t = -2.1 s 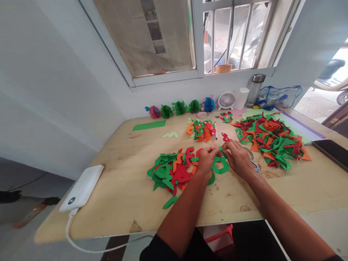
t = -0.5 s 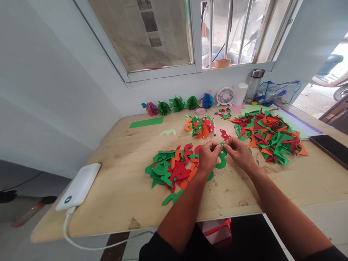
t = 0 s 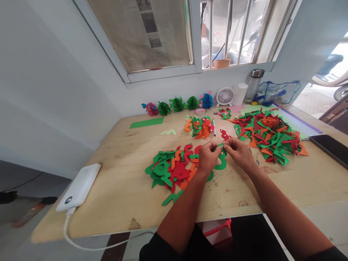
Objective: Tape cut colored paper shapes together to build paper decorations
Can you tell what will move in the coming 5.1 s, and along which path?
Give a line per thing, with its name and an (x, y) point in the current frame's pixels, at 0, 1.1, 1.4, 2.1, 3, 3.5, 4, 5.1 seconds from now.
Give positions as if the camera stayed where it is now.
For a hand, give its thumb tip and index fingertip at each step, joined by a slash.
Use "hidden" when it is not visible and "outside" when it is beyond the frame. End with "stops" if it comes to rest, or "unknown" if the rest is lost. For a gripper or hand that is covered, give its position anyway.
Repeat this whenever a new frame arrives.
green wavy paper cutout: (222, 158) (224, 154) (222, 152) (222, 152) (220, 150) (215, 147) (216, 145) (219, 144)
left hand: (223, 147)/(222, 150) (231, 151)/(227, 153) (225, 149)/(222, 148) (226, 148)/(222, 147) (224, 147)/(220, 146) (218, 142)/(215, 141) (219, 142)/(217, 141) (225, 145)/(224, 145)
right hand: (223, 146)/(225, 149) (226, 142)/(231, 148) (241, 134)/(239, 139) (240, 145)/(238, 146) (240, 144)/(240, 146) (222, 147)/(224, 151) (220, 147)/(221, 151) (224, 145)/(224, 147)

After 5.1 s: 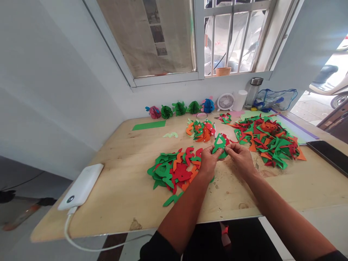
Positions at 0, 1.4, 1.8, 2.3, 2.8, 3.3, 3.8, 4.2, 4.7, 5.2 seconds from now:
green wavy paper cutout: (220, 146) (220, 146) (220, 146) (221, 147) (224, 146) (223, 149) (227, 148) (230, 148) (235, 146) (226, 141)
left hand: (226, 147)/(224, 148) (225, 148)/(222, 153) (225, 149)/(222, 154) (227, 149)/(223, 153) (221, 144)/(223, 147) (224, 148)/(222, 150) (230, 152)/(227, 155) (232, 156)/(230, 157) (224, 150)/(224, 151) (221, 150)/(223, 149)
right hand: (225, 148)/(225, 150) (226, 148)/(223, 151) (226, 148)/(224, 152) (225, 148)/(225, 152) (227, 146)/(227, 151) (227, 146)/(227, 153) (227, 147)/(229, 152) (229, 145)/(229, 150) (236, 141)/(237, 147) (233, 134)/(233, 139)

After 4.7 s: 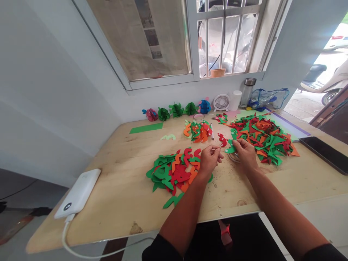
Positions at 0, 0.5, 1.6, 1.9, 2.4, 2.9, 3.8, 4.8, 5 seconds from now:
green wavy paper cutout: (232, 145) (223, 139) stops
red wavy paper cutout: hidden hidden (190, 153) (190, 153) (191, 151) (201, 151) (206, 149) (209, 148) (209, 150)
left hand: (221, 149)/(221, 150) (219, 150)/(220, 148) (212, 142)/(213, 143) (190, 145)/(190, 145) (189, 150)/(189, 152) (198, 151)/(200, 152) (205, 149)/(204, 150) (208, 151)/(207, 152) (204, 148)/(203, 148)
right hand: (232, 141)/(234, 146) (230, 134)/(229, 138) (234, 138)/(233, 139) (234, 138)/(232, 140) (233, 138)/(232, 141) (225, 141)/(223, 142) (215, 155)/(214, 157) (216, 148)/(218, 154) (213, 157)/(220, 160)

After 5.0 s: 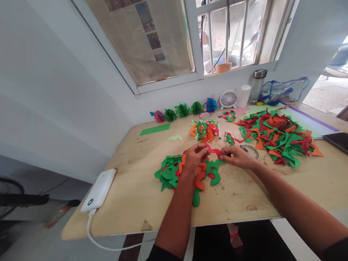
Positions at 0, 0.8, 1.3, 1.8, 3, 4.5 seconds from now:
red wavy paper cutout: (214, 151) (213, 145) (213, 150) (222, 157) (223, 155) (225, 164)
left hand: (209, 148)/(208, 149) (215, 150)/(213, 148) (211, 148)/(210, 151) (221, 156)/(220, 158) (221, 152)/(220, 152) (220, 157)/(223, 153)
right hand: (219, 158)/(227, 161) (221, 151)/(225, 156) (220, 158)/(226, 162) (220, 152)/(224, 157) (222, 150)/(225, 154) (242, 147)/(245, 148)

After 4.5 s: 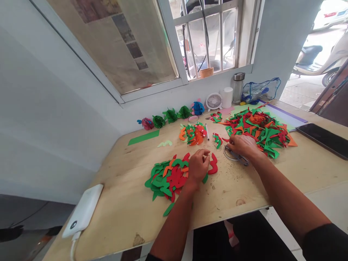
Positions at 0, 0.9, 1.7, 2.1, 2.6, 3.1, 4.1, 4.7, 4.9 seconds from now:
roll of white tape: (232, 152) (237, 150) (230, 142) (228, 141) (231, 142) (232, 144) (232, 144) (229, 143) (229, 142)
small dark scissors with blue handles: (241, 159) (243, 139) (249, 133) (243, 141) (247, 136) (246, 139) (248, 136) (245, 137) (244, 135)
left hand: (208, 157)/(211, 153) (241, 164)/(241, 159) (230, 148)/(227, 150) (232, 149)/(231, 149) (231, 148)/(232, 150) (232, 149)/(233, 152) (233, 151)/(232, 143) (230, 148)/(232, 147) (229, 147)/(231, 146)
right hand: (228, 145)/(232, 146) (243, 129)/(241, 126) (249, 127)/(246, 127) (239, 132)/(237, 134) (238, 132)/(235, 133) (234, 137)/(234, 139) (237, 136)/(238, 137) (233, 138)/(234, 139) (233, 136)/(232, 136)

